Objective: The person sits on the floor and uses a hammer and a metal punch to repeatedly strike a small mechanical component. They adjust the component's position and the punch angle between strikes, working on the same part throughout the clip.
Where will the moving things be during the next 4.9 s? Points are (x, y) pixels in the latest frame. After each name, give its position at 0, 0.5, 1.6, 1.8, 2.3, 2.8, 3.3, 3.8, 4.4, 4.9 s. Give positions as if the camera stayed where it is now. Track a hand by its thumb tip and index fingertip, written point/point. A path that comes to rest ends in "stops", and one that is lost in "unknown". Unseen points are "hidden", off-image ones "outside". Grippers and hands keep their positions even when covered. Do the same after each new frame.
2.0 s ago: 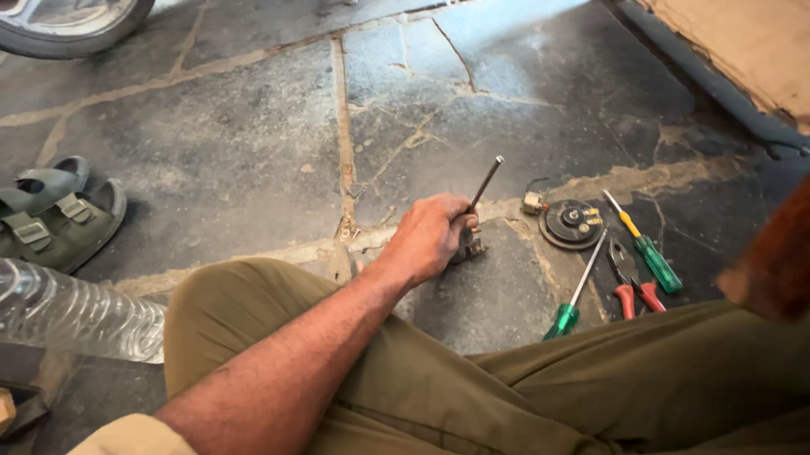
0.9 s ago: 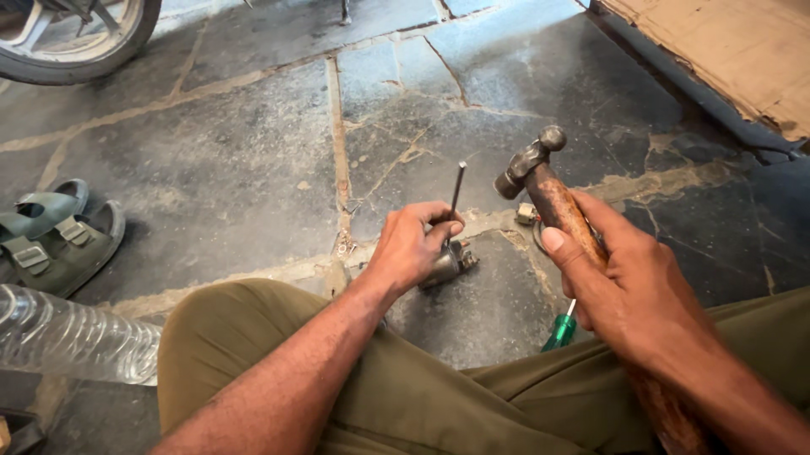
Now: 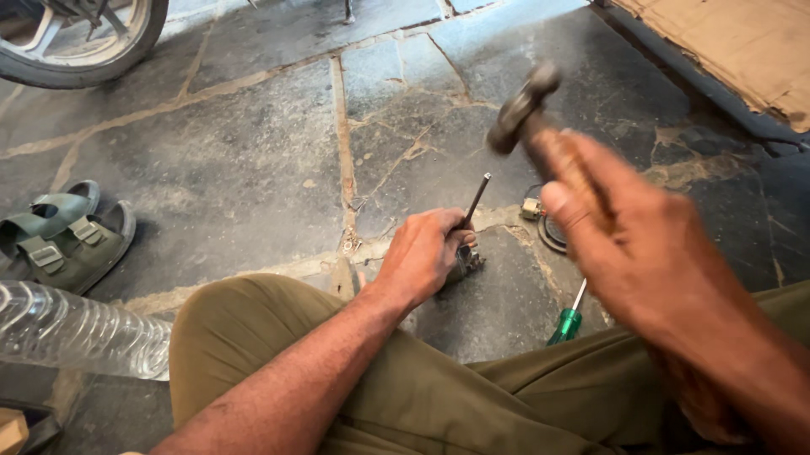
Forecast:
ball-peen hammer with wooden handle: (567, 171) (781, 266) (545, 191) (532, 345) (593, 414) (577, 399) (583, 252) (581, 265) (595, 154) (651, 113)
thin metal punch: (472, 210) (471, 210) (465, 202) (462, 207) (452, 205) (438, 194) (437, 188) (436, 186) (441, 193) (446, 201)
left hand: (468, 234)/(466, 229) (467, 233)/(465, 229) (461, 230)/(460, 228) (461, 232)/(460, 230) (455, 234)/(453, 231) (446, 221)/(444, 219) (444, 213)/(441, 213) (448, 215)/(444, 218) (451, 219)/(445, 214) (455, 221)/(450, 216)
right hand: (550, 198)/(557, 154) (557, 176)/(569, 122) (562, 206)/(566, 159) (588, 211)/(591, 182) (522, 328)/(557, 316) (603, 421)/(577, 357) (592, 276)/(600, 235) (591, 293)/(595, 255) (593, 189)/(620, 176) (629, 144)/(644, 154)

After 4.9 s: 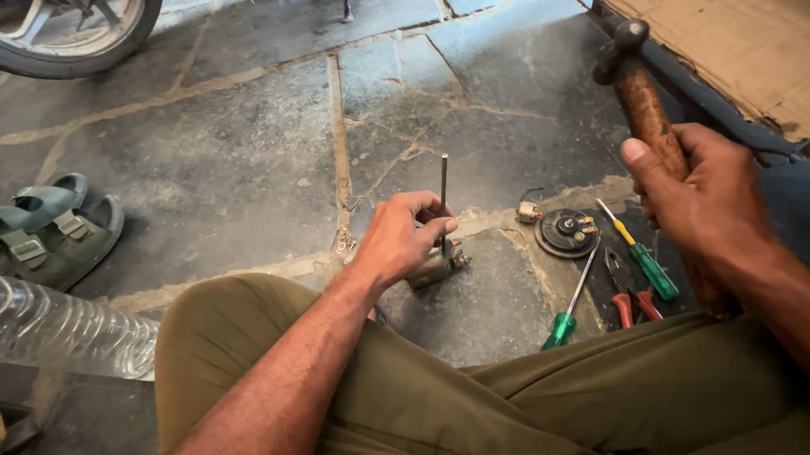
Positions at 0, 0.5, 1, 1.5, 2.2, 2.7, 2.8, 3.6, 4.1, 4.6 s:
ball-peen hammer with wooden handle: (649, 120) (633, 117) (534, 148) (524, 184) (537, 166) (515, 177) (532, 165) (481, 240) stops
thin metal punch: (443, 202) (447, 200) (440, 199) (451, 196) (448, 198) (445, 197) (442, 198) (492, 230) (506, 236) (530, 247)
small cylindrical metal solenoid: (434, 268) (434, 268) (434, 268) (434, 268) (434, 268) (434, 268) (434, 268) (460, 276) (469, 284) (461, 272)
left hand: (452, 223)/(447, 218) (448, 221)/(445, 217) (436, 216)/(442, 214) (445, 218)/(449, 216) (438, 216)/(445, 212) (438, 219)/(443, 218) (437, 219)/(441, 218) (458, 301)/(466, 266) (465, 306)/(480, 262) (465, 290)/(472, 254)
right hand: (627, 150)/(641, 160) (615, 148)/(618, 157) (528, 185)/(532, 149) (519, 206)/(530, 171) (537, 187)/(536, 145) (523, 211)/(522, 167) (528, 196)/(535, 152) (495, 205)/(486, 231) (514, 193)/(506, 225) (514, 243)/(504, 251)

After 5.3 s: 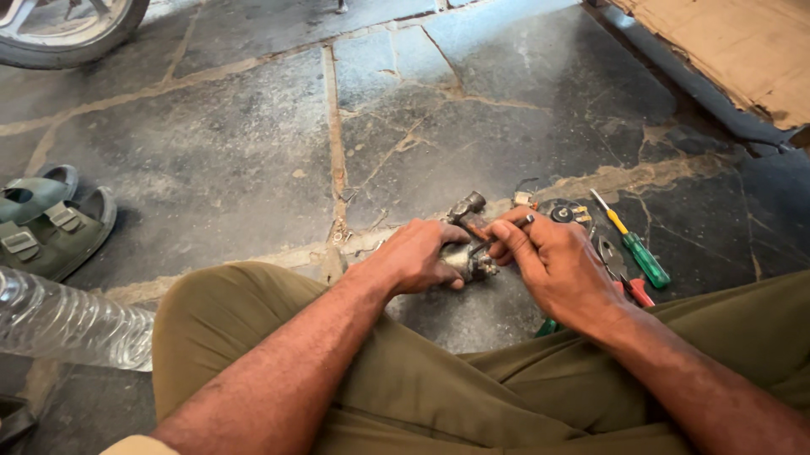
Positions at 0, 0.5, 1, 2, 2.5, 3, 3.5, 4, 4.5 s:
ball-peen hammer with wooden handle: (481, 227) (481, 227) (499, 206) (583, 211) (509, 213) (464, 221) stops
thin metal punch: (501, 235) (494, 216) (482, 218) (483, 216) (483, 220) (479, 239) (543, 185) (495, 223) (498, 215)
left hand: (458, 287)/(468, 240) (478, 239)/(484, 229) (480, 240)/(481, 234) (478, 240)/(477, 234) (462, 266)/(456, 222) (441, 296)/(468, 255) (448, 306)/(455, 237) (460, 290)/(459, 234) (473, 246)/(480, 234)
right hand: (501, 228)/(494, 237) (497, 237)/(495, 210) (519, 231)/(521, 207) (600, 267)/(594, 252) (504, 225)/(506, 197) (484, 218)/(474, 237) (555, 159)/(536, 189) (497, 208)/(489, 225) (490, 216)/(488, 220)

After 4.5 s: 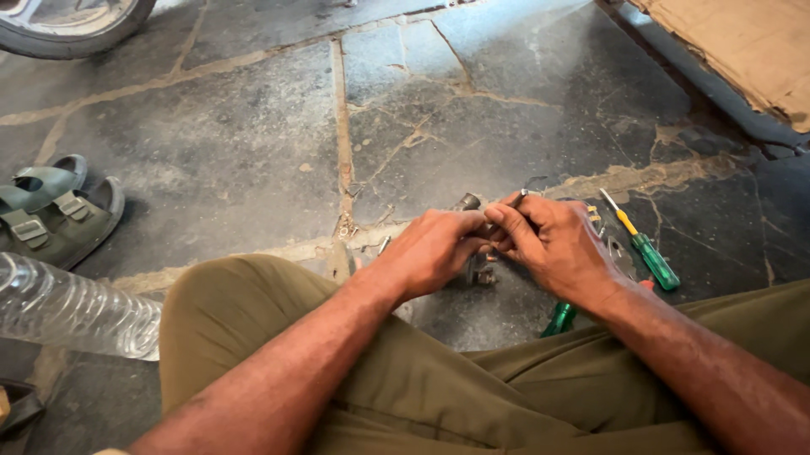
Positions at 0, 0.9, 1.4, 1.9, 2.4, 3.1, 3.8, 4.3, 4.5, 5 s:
ball-peen hammer with wooden handle: (471, 206) (631, 83) (595, 209) (576, 215) (739, 49) (560, 226) (560, 168) (562, 177) (559, 166) (649, 154)
thin metal punch: (506, 212) (483, 210) (481, 209) (485, 211) (481, 213) (476, 213) (460, 198) (493, 213) (498, 222) (556, 201)
small cylindrical metal solenoid: (471, 272) (471, 272) (471, 272) (471, 272) (471, 272) (471, 272) (471, 272) (471, 272) (471, 272) (483, 256)
left hand: (480, 243)/(487, 232) (479, 232)/(474, 230) (480, 234)/(472, 230) (486, 234)/(472, 233) (487, 234)/(476, 230) (482, 228)/(469, 229) (475, 218)/(468, 220) (490, 238)/(491, 227) (487, 256)/(478, 243) (480, 284)/(479, 242)
right hand: (498, 213)/(496, 218) (606, 123)/(619, 108) (596, 245)/(607, 184) (587, 252)/(591, 189) (584, 260)/(590, 194) (571, 261)/(585, 203) (556, 195)/(568, 161) (503, 218)/(523, 178) (508, 202)/(528, 172) (576, 178)/(617, 153)

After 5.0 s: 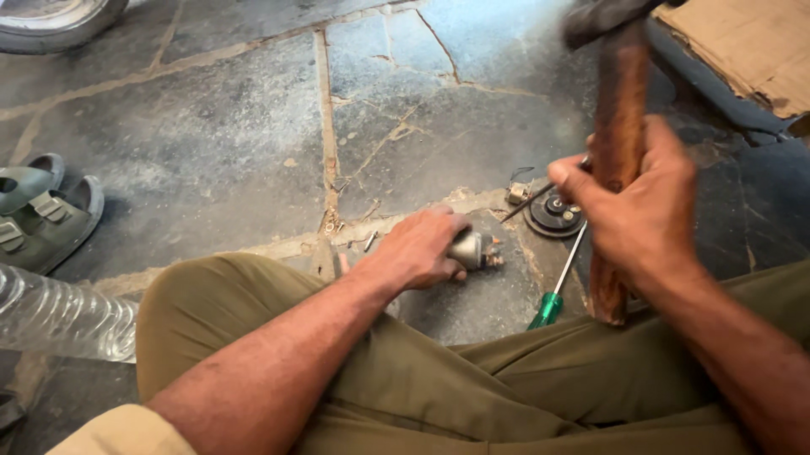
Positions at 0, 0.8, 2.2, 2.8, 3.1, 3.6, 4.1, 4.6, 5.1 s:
ball-peen hammer with wooden handle: (618, 145) (555, 149) (580, 198) (586, 198) (580, 186) (571, 165) (580, 130) (563, 205) (500, 204)
thin metal punch: (538, 193) (499, 217) (493, 203) (494, 201) (493, 201) (481, 199) (482, 198) (483, 205) (456, 185)
left hand: (466, 278)/(464, 235) (472, 262)/(479, 228) (490, 221)/(483, 223) (492, 220)/(486, 221) (490, 222)/(483, 223) (480, 216)/(481, 212) (485, 216)/(481, 214) (476, 217)/(480, 214) (467, 201)/(463, 207)
right hand: (557, 169)/(597, 143) (511, 202)/(535, 165) (587, 241)/(609, 162) (591, 231)/(611, 151) (583, 230)/(602, 154) (582, 212)/(611, 137) (610, 204)/(635, 163) (574, 247)/(590, 196) (516, 225)/(518, 196)

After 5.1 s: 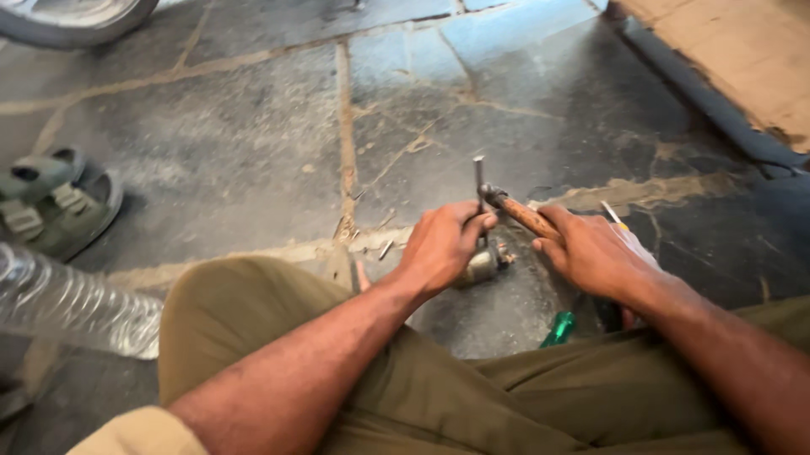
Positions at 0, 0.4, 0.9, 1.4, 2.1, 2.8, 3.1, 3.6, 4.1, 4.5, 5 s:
ball-peen hammer with wooden handle: (532, 221) (549, 256) (549, 256) (549, 256) (549, 256) (549, 256) (537, 250) (523, 244) (663, 128) (621, 210) (622, 205)
thin metal punch: (481, 200) (510, 209) (548, 204) (528, 215) (518, 219) (520, 221) (519, 214) (506, 207) stops
small cylindrical metal solenoid: (480, 264) (480, 264) (490, 264) (480, 256) (476, 250) (477, 249) (492, 252) stops
left hand: (491, 216)/(486, 221) (502, 231)/(499, 232) (483, 300)/(474, 254) (472, 287)/(467, 233) (477, 276)/(473, 234) (480, 269)/(476, 241) (504, 241)/(509, 222) (502, 224)/(494, 226) (502, 222)/(493, 222) (504, 225)/(495, 225) (499, 219)/(499, 217)
right hand: (537, 242)/(539, 214) (514, 244)/(519, 193) (570, 174)/(552, 194) (544, 192)/(530, 204) (531, 203)/(518, 213) (529, 207)/(516, 216) (516, 210)/(511, 214) (525, 275)/(535, 238) (645, 151)/(653, 111) (611, 228)/(627, 170) (605, 231)/(624, 179)

